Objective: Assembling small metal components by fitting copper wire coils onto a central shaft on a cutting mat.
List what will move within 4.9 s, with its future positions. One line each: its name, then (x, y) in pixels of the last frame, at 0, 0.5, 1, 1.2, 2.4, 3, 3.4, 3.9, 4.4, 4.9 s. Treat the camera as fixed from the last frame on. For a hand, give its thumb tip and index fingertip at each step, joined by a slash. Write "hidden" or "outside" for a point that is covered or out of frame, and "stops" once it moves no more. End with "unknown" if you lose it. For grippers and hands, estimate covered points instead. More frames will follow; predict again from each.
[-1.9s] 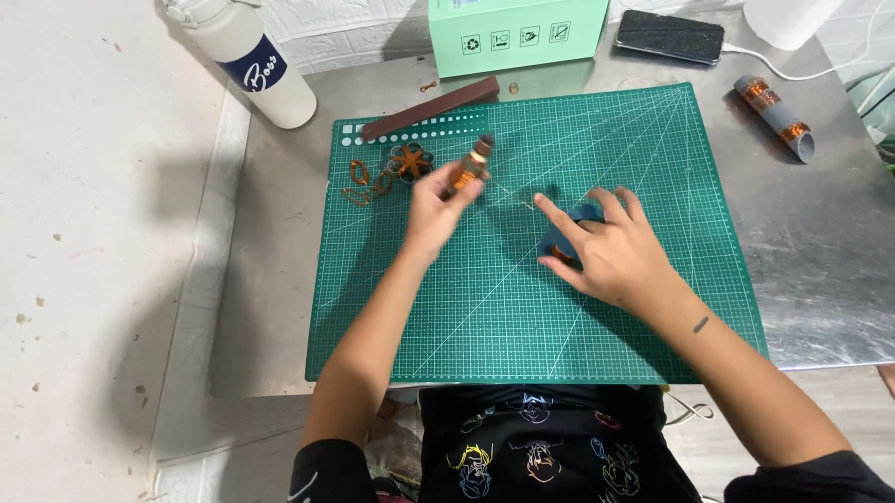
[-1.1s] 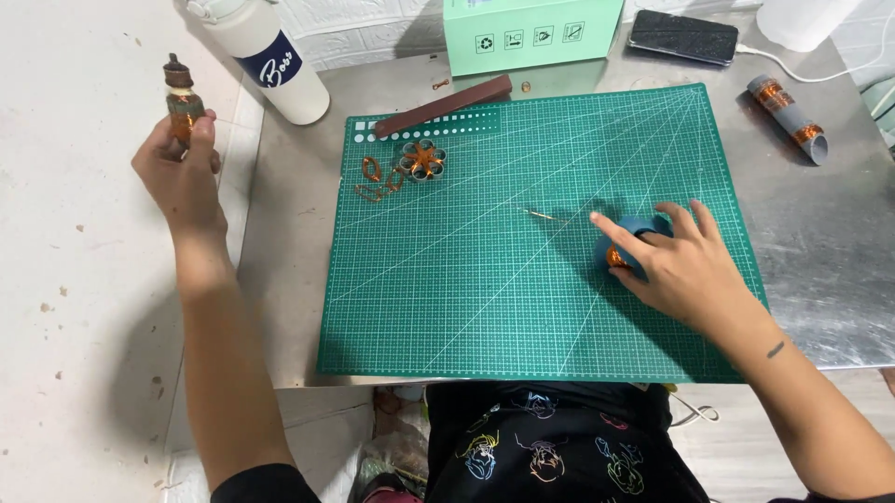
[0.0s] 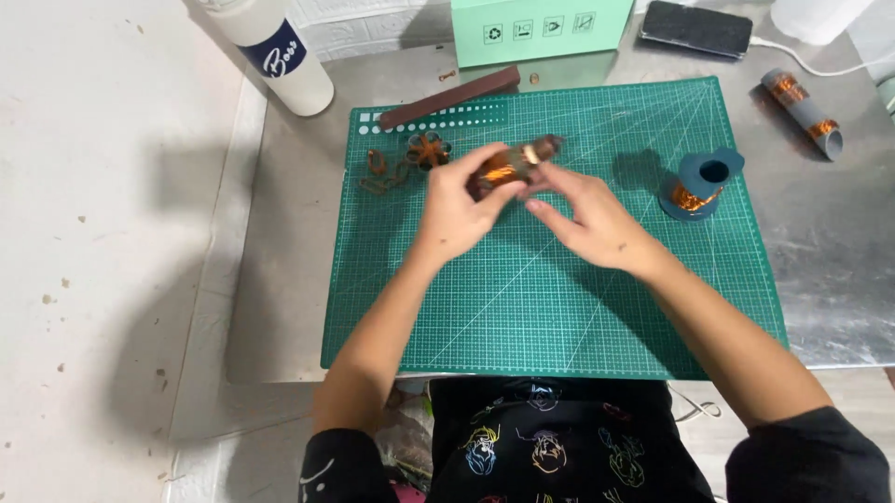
metal shaft with copper coil: (512, 165) (528, 195) (545, 229) (569, 246) (521, 200) (539, 224) (515, 193) (550, 229) (529, 215) (523, 198)
blue spool of copper wire: (698, 186) (698, 186) (698, 186) (698, 186) (698, 186) (698, 186) (698, 186) (698, 186) (666, 197) (651, 201)
left hand: (522, 185)/(509, 145) (525, 213)/(520, 190) (533, 244)/(534, 216) (553, 261)/(555, 224) (510, 217)/(515, 187) (534, 241)/(541, 209) (507, 215)/(508, 181) (547, 249)/(552, 213) (519, 228)/(525, 201) (520, 218)/(521, 179)
right hand: (532, 204)/(515, 181) (544, 216)/(541, 225) (556, 215)/(547, 220) (565, 192)/(560, 204) (531, 234)/(526, 243) (556, 202)/(554, 216) (535, 236)/(522, 245) (558, 217)/(547, 220) (546, 222)/(528, 230) (543, 222)/(528, 229)

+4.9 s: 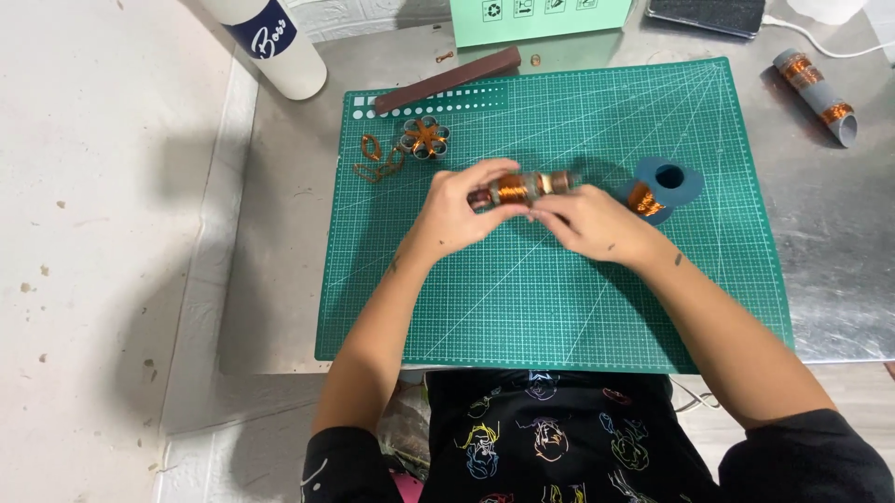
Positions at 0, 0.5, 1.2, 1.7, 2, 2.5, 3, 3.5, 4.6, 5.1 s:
metal shaft with copper coil: (523, 187) (524, 226) (515, 180) (502, 164) (485, 150) (378, 108) (254, 126) (346, 108) (523, 189) (545, 221)
blue spool of copper wire: (657, 190) (644, 190) (636, 191) (636, 191) (607, 205) (601, 232) (661, 221) (668, 184) (710, 176) (710, 176)
left hand: (519, 208)/(521, 167) (513, 246)/(518, 219) (520, 201)/(517, 167) (514, 184)/(504, 155) (502, 165)/(491, 144) (393, 119)/(382, 115) (271, 132)/(274, 129) (365, 121)/(341, 105) (512, 209)/(517, 176) (531, 242)/(536, 210)
right hand: (544, 212)/(528, 219) (542, 206)/(538, 214) (531, 204)/(527, 205) (543, 216)/(535, 194) (587, 215)/(593, 175) (578, 253)/(566, 194) (649, 230)/(639, 172) (652, 199)/(683, 119) (535, 218)/(529, 216) (564, 189)/(554, 188)

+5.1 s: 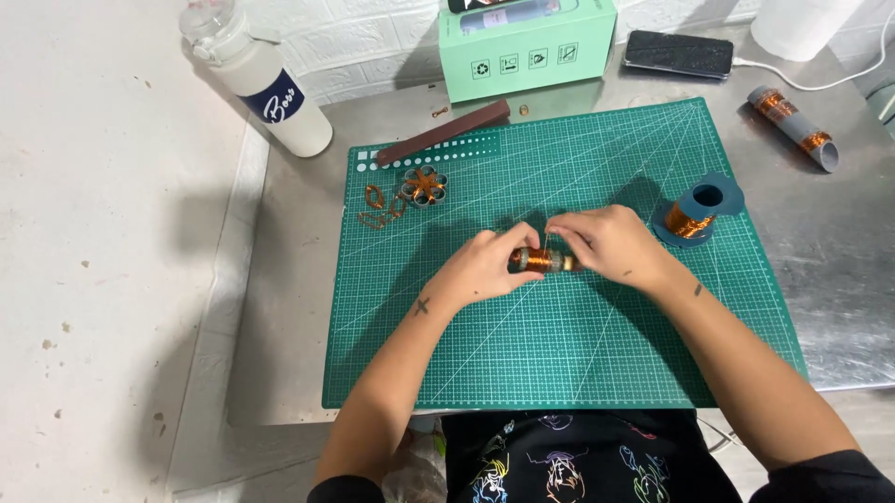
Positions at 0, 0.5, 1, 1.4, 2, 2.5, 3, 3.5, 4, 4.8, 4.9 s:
metal shaft with copper coil: (543, 260) (522, 237) (521, 238) (545, 273) (514, 239) (510, 223) (541, 276) (503, 232) (525, 268) (514, 216) (509, 214)
blue spool of copper wire: (695, 210) (695, 210) (695, 210) (695, 210) (695, 210) (695, 210) (666, 228) (624, 232) (616, 227) stops
left hand: (531, 282)/(534, 250) (527, 254)/(529, 221) (513, 260)/(516, 228) (539, 292)/(547, 248) (510, 260)/(515, 230) (511, 246)/(502, 215) (530, 298)/(533, 262) (497, 252)/(496, 223) (524, 289)/(529, 260) (517, 234)/(511, 209) (513, 229)/(507, 207)
right hand: (560, 229)/(550, 229) (547, 253)/(536, 255) (541, 261)/(536, 265) (552, 239)/(548, 244) (540, 257)/(531, 264) (538, 256)/(520, 260) (556, 231)/(550, 236) (532, 257)/(534, 264) (546, 240)/(539, 248) (530, 270)/(524, 236) (527, 270)/(523, 229)

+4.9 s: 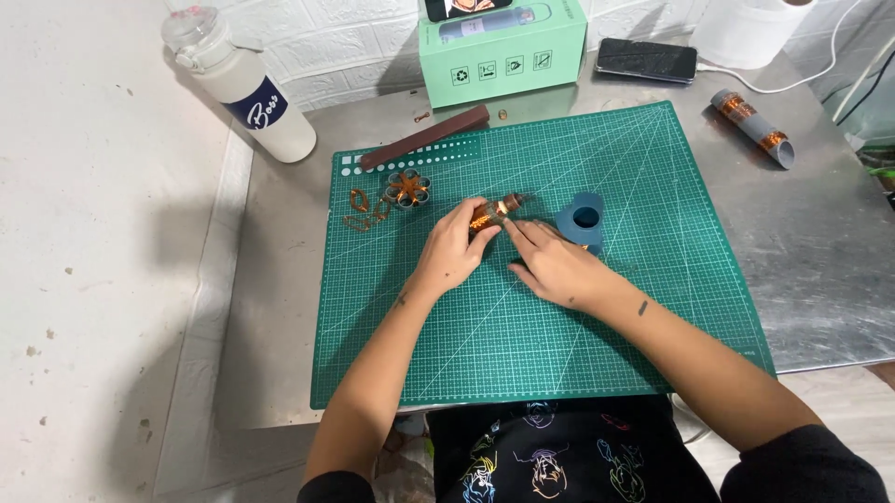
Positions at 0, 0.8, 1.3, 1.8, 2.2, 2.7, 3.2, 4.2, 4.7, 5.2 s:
metal shaft with copper coil: (491, 214) (444, 190) (309, 172) (234, 196) (325, 173) (495, 212) (506, 228) (503, 243) (490, 218) (517, 255)
blue spool of copper wire: (582, 224) (568, 242) (560, 276) (670, 180) (655, 178) (668, 181) stops
left hand: (495, 228)/(488, 207) (454, 199)/(449, 184) (324, 177)/(313, 171) (250, 200)/(242, 198) (342, 173)/(326, 152) (506, 231)/(503, 206) (502, 249)/(499, 221) (503, 260)/(505, 231) (491, 238)/(487, 211) (522, 276)/(527, 236)
right hand: (510, 268)/(505, 227) (544, 241)/(582, 245) (554, 319)/(578, 277) (652, 214)/(689, 195) (654, 183)/(681, 177) (515, 233)/(506, 212) (526, 248)/(521, 247) (529, 245)/(522, 254) (515, 257)/(496, 260) (531, 248)/(517, 242)

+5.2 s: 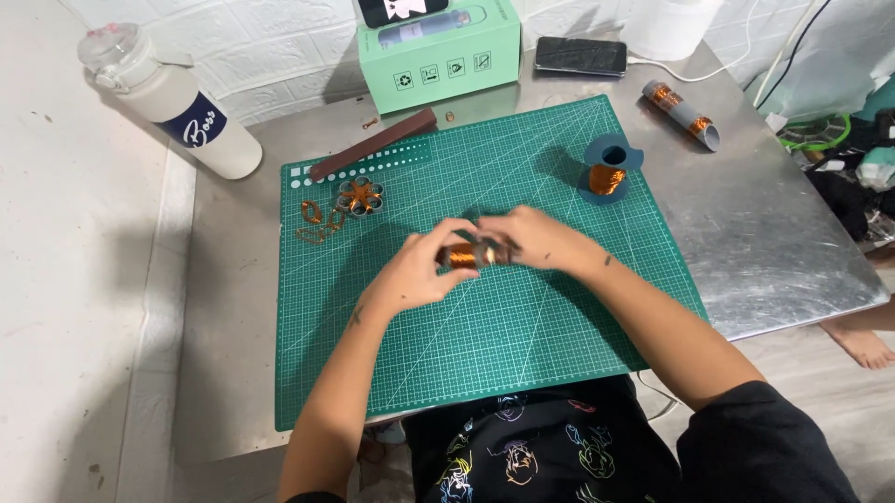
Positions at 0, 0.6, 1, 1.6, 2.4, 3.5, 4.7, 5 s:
metal shaft with copper coil: (471, 254) (472, 255) (453, 232) (473, 264) (440, 224) (459, 258) (256, 176) (187, 198)
blue spool of copper wire: (608, 169) (608, 169) (579, 187) (555, 201) (542, 204) (542, 204) (535, 247) (587, 170)
left hand: (478, 274)/(479, 234) (466, 274)/(467, 245) (460, 253)/(458, 222) (465, 284)/(471, 254) (453, 239)/(443, 210) (461, 274)/(470, 240) (273, 181)/(255, 173) (206, 195)/(206, 193)
right hand: (487, 245)/(474, 241) (484, 229)/(484, 239) (480, 249)/(474, 256) (485, 230)/(476, 234) (487, 234)/(479, 235) (489, 240)/(481, 249) (514, 269)/(500, 187) (578, 192)/(569, 126)

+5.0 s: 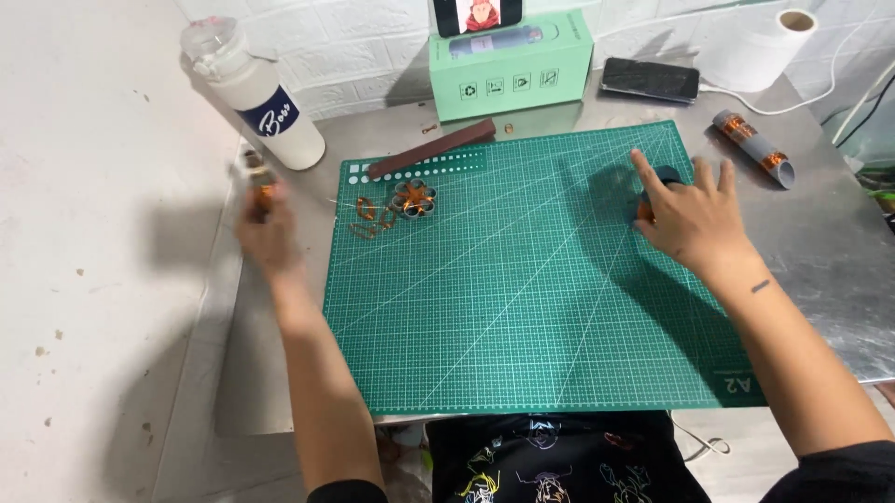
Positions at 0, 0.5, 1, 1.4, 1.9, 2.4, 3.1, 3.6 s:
metal shaft with copper coil: (260, 186) (492, 223) (545, 275) (496, 253) (487, 233) (516, 254) (488, 242) (480, 234)
blue spool of copper wire: (652, 198) (661, 199) (661, 199) (661, 199) (661, 199) (661, 199) (620, 232) (618, 238)
left hand: (277, 185)/(277, 183) (502, 236)/(499, 222) (536, 295)/(538, 261) (497, 274)/(493, 253) (480, 255)/(474, 230) (509, 273)/(505, 247) (478, 268)/(476, 248) (479, 254)/(463, 234)
right hand: (637, 220)/(636, 152) (512, 255)/(502, 247) (547, 217)/(538, 226) (531, 262)/(517, 268) (518, 285)/(497, 290) (528, 262)/(525, 273) (516, 272)/(504, 281) (517, 278)/(504, 277)

